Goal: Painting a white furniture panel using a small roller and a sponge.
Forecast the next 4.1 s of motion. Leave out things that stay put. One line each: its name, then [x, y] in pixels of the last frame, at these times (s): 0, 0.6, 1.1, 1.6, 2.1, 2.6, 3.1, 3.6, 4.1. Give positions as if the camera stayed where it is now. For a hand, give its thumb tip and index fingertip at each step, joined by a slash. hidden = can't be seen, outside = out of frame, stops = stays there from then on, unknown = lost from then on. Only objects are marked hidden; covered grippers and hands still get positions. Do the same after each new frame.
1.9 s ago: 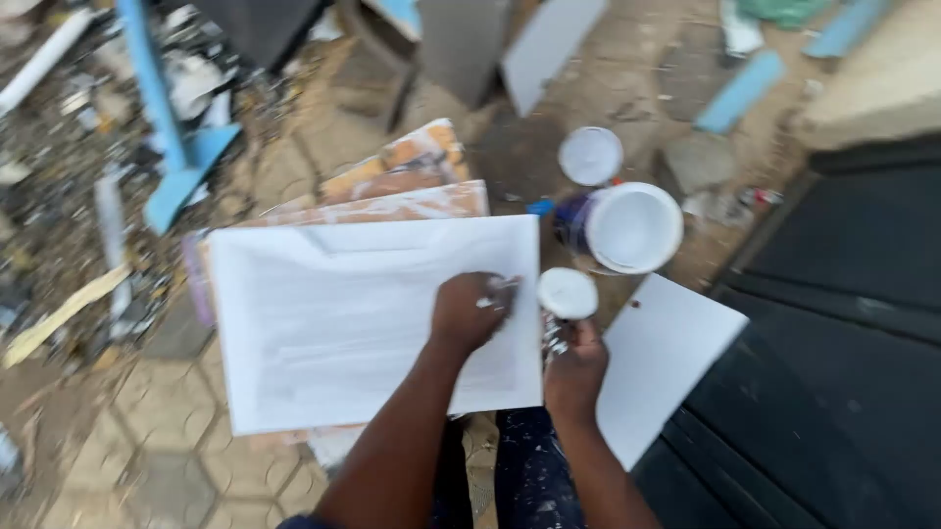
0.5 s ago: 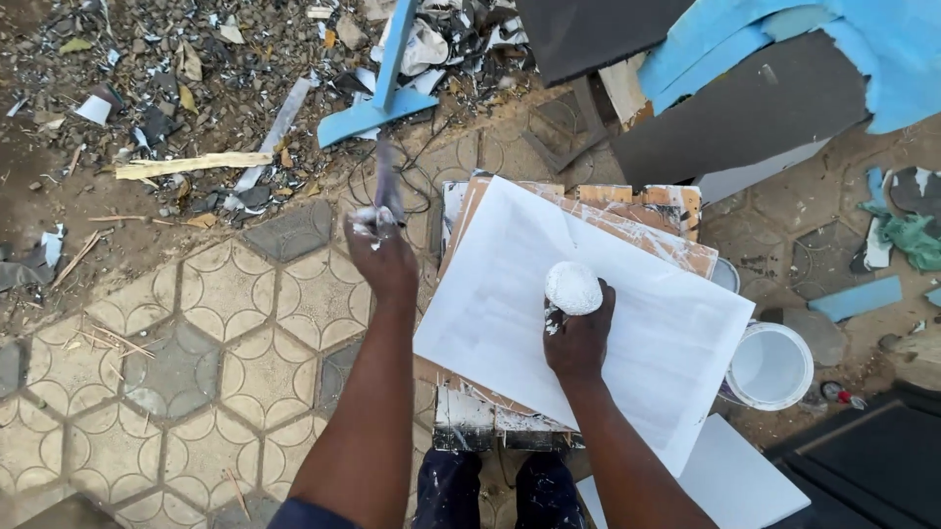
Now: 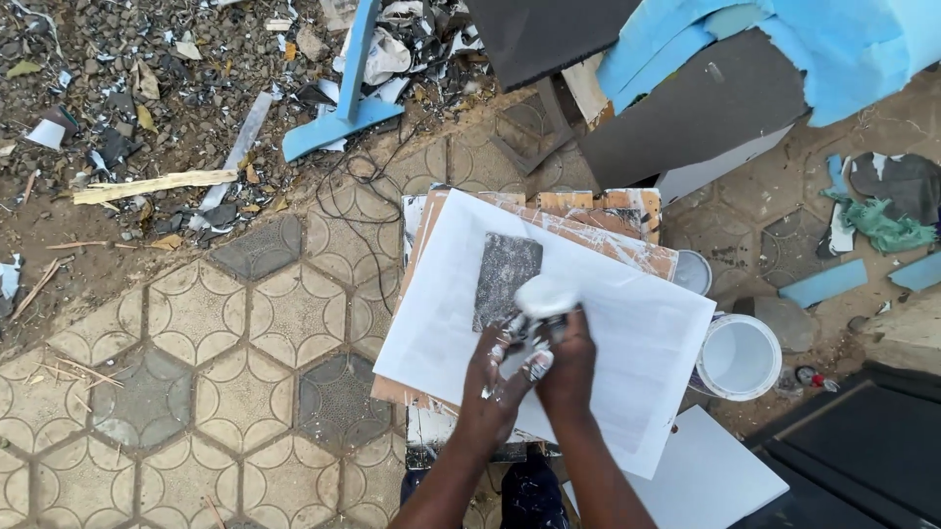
round white cloth-wrapped sponge pad: [545, 300] [401, 256] [420, 271] [431, 282] [422, 274] [427, 275] [423, 273] [432, 268] [458, 298]
gray and purple sanding pad: [507, 281] [552, 275] [548, 257] [549, 268] [556, 292] [553, 290] [533, 257] [594, 304] [600, 311]
left hand: [532, 367]/[517, 317] [426, 278]/[380, 260] [437, 289]/[389, 271] [450, 303]/[401, 277] [440, 298]/[402, 274] [445, 299]/[402, 274] [444, 302]/[404, 276] [444, 291]/[411, 273] [482, 321]/[491, 322]
right hand: [538, 326]/[551, 305] [521, 321]/[525, 267] [529, 314]/[514, 292] [504, 320]/[515, 279] [522, 336]/[522, 293] [524, 334]/[523, 297] [509, 304]/[503, 260] [565, 349]/[570, 307] [567, 341]/[573, 307]

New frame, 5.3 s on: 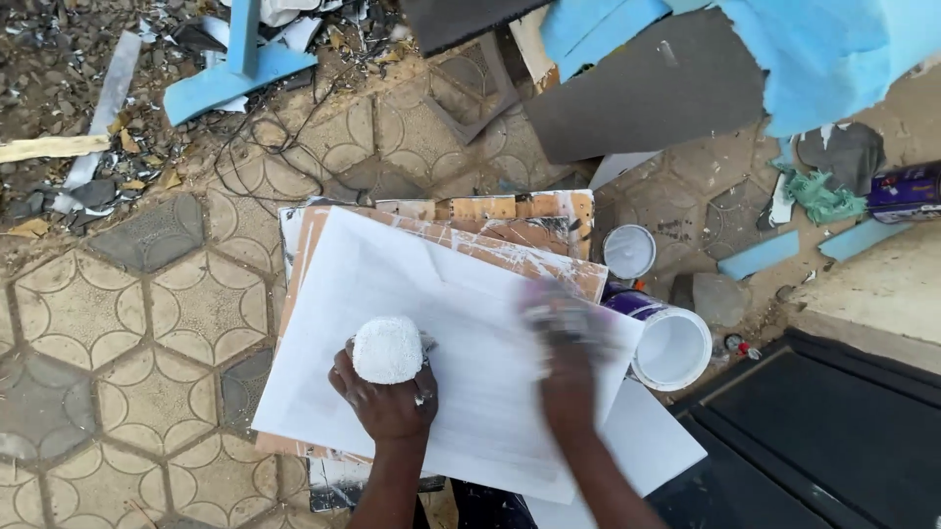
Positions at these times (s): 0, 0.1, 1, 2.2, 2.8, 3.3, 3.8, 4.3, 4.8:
round white cloth-wrapped sponge pad: [388, 350] [393, 351] [397, 345] [386, 336] [378, 324] stops
gray and purple sanding pad: [563, 320] [638, 328] [602, 354] [427, 230] [610, 334] [496, 465] [520, 423] [555, 434] [552, 449]
left hand: [419, 366]/[400, 334] [417, 365]/[393, 338] [421, 353]/[393, 331] [420, 356]/[394, 333] [414, 349]/[397, 324] [412, 344]/[396, 326] [414, 348]/[392, 324] [409, 347]/[372, 322] [410, 346]/[369, 320]
right hand: [555, 369]/[545, 324] [612, 359]/[613, 318] [566, 381]/[576, 339] [397, 274]/[388, 238] [565, 338]/[591, 303] [497, 507]/[463, 465] [516, 424]/[546, 384] [526, 455]/[557, 398] [520, 469]/[537, 415]

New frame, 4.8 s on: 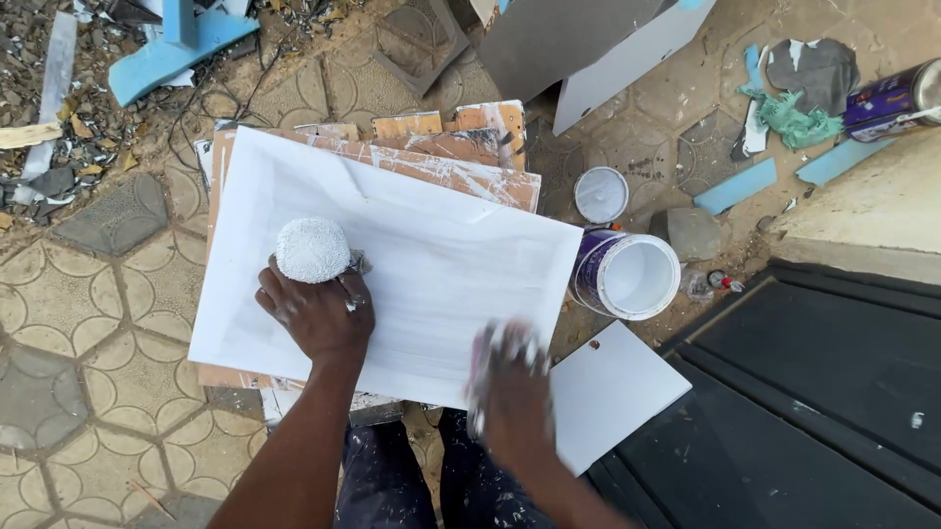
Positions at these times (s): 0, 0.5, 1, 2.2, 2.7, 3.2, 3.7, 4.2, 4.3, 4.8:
round white cloth-wrapped sponge pad: [313, 250] [307, 242] [437, 235] [437, 233] [443, 228] [445, 228] [445, 227] [453, 232] stops
gray and purple sanding pad: [504, 370] [537, 321] [528, 406] [552, 366] [542, 394] [593, 380] [580, 426] [552, 394] [558, 373] [548, 387]
left hand: [348, 274]/[302, 249] [344, 267]/[303, 238] [444, 263]/[417, 224] [438, 271]/[426, 243] [444, 269]/[429, 237] [444, 270]/[429, 238] [443, 263]/[433, 236] [450, 262]/[438, 229] stops
right hand: [471, 391]/[489, 339] [513, 330]/[572, 306] [522, 403]/[539, 400] [548, 351]/[557, 355] [538, 380]/[542, 384] [617, 354]/[588, 363] [599, 431]/[568, 372] [547, 385]/[551, 385] [554, 353]/[553, 365] [546, 384]/[555, 375]

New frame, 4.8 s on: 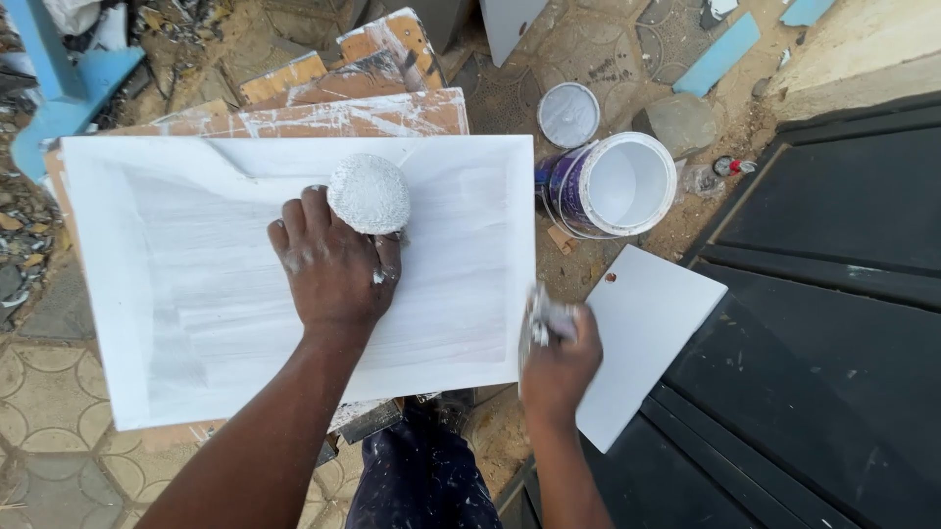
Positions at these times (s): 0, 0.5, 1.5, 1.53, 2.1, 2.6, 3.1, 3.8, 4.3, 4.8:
round white cloth-wrapped sponge pad: [369, 194] [368, 194] [377, 198] [381, 199] outside outside [78, 333] [224, 350] [158, 343] [100, 295]
gray and purple sanding pad: [541, 326] [539, 353] [538, 288] [498, 300] [496, 280] [549, 193] [354, 204] [220, 260] [59, 272] [6, 261]
left hand: [381, 229]/[349, 195] [378, 235]/[352, 207] [388, 234]/[352, 199] [390, 233]/[354, 198] outside/[36, 239] [16, 320]/[49, 280] [103, 357]/[161, 336] [239, 373]/[272, 338] [199, 397]/[203, 377] [141, 358]/[129, 317]
right hand: [538, 325]/[545, 311] [538, 339]/[544, 345] [530, 301]/[549, 274] [504, 326]/[520, 287] [484, 306]/[517, 255] [537, 193]/[553, 154] [362, 233]/[374, 179] [266, 254]/[277, 234] [137, 306]/[111, 280] [121, 367]/[92, 309]

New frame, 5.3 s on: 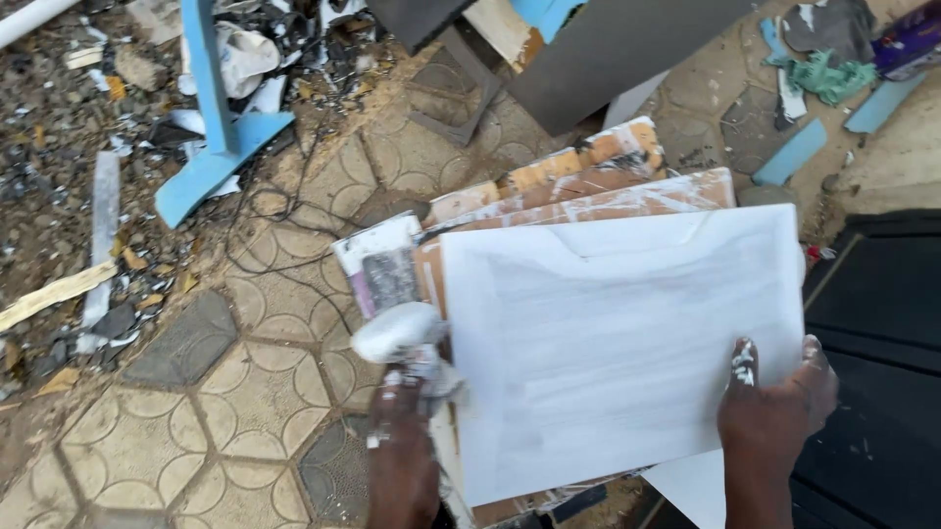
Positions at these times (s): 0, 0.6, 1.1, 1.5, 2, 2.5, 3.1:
white furniture panel: [625, 347] [603, 320] [572, 325] [562, 320] [566, 310] [515, 317] [515, 317]
round white cloth-wrapped sponge pad: [398, 334] [403, 317] [321, 341] [370, 346] [442, 343] [690, 382] [827, 282]
left hand: [400, 384]/[418, 367] [413, 389]/[430, 361] [353, 367]/[357, 336] [412, 365]/[381, 354] [473, 369]/[471, 350] [694, 417]/[676, 369] [836, 344]/[810, 317]
right hand: [746, 348]/[809, 346] [785, 318]/[790, 324] [758, 340]/[805, 322] [538, 303]/[572, 229] [697, 350]/[741, 317] [692, 420]/[682, 378] [854, 298]/[840, 289]

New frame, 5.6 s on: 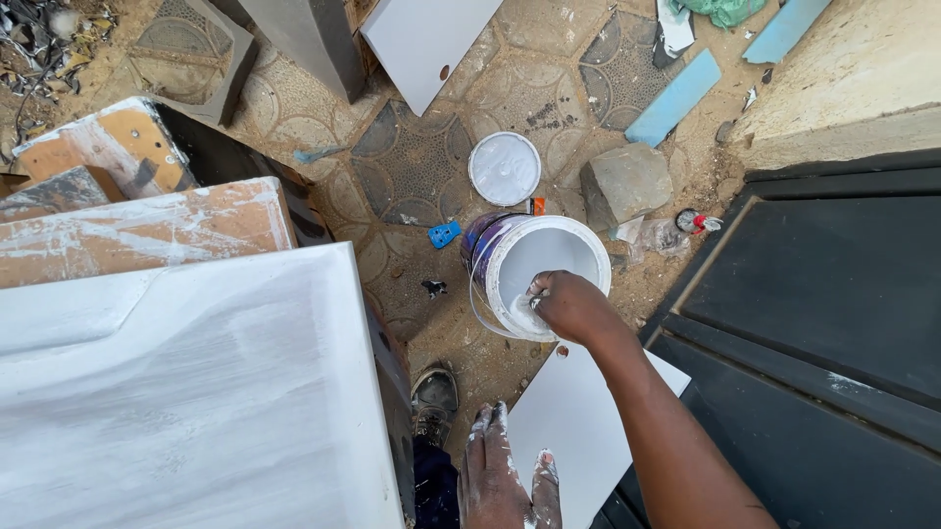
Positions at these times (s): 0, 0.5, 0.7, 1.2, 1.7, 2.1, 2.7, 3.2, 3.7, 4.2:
round white cloth-wrapped sponge pad: [531, 310] [540, 316] [523, 368] [379, 387] [363, 387] [384, 476] [364, 157] [380, 352] [405, 465] [420, 500]
left hand: [543, 468]/[499, 415] [531, 477]/[506, 450] outside/[539, 520] [132, 358]/[109, 388] [165, 370]/[112, 410] [190, 383]/[147, 378] [188, 385]/[144, 383] [193, 389]/[148, 397] [190, 381]/[145, 392] [204, 381]/[158, 382]
right hand: [546, 308]/[536, 299] [549, 317]/[543, 304] [539, 360]/[531, 343] [405, 389]/[399, 367] [388, 390]/[381, 375] [398, 462]/[396, 443] [396, 151]/[375, 133] [394, 334]/[382, 313] [422, 443]/[404, 423] [445, 492]/[434, 463]

